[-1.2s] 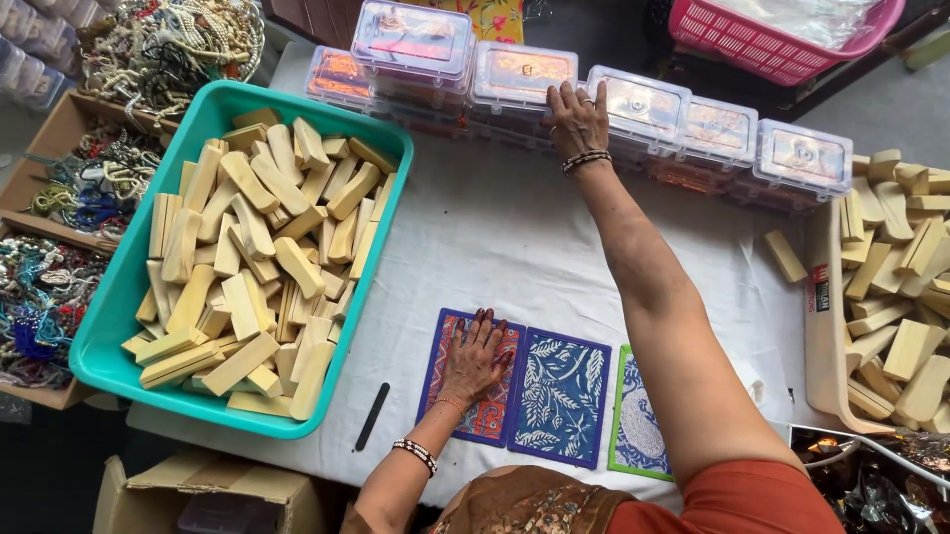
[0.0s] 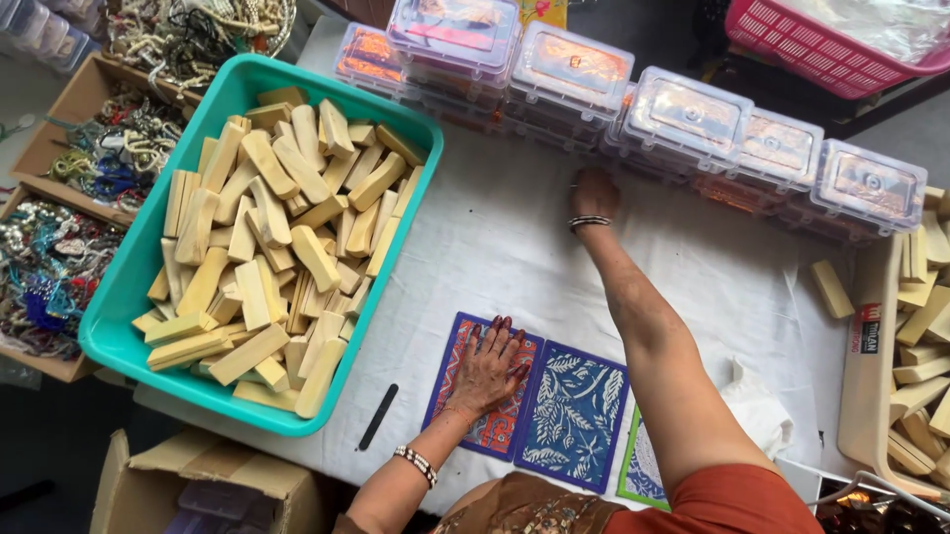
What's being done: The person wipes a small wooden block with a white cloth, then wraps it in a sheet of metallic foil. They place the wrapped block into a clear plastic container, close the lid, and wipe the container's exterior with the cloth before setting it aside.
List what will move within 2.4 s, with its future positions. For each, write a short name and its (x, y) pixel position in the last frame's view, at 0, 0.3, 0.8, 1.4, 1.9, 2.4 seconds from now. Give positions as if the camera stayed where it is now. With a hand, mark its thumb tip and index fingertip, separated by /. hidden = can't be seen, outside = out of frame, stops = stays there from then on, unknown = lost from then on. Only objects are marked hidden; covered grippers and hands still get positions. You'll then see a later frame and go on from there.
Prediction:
left hand: (526, 365)/(520, 328) (523, 365)/(519, 329) (521, 366)/(516, 332) (521, 371)/(518, 334) (519, 364)/(514, 329) (515, 382)/(509, 347)
right hand: (586, 178)/(584, 181) (476, 207)/(472, 204) (502, 225)/(496, 218) (512, 230)/(506, 230) (531, 295)/(532, 298) outside

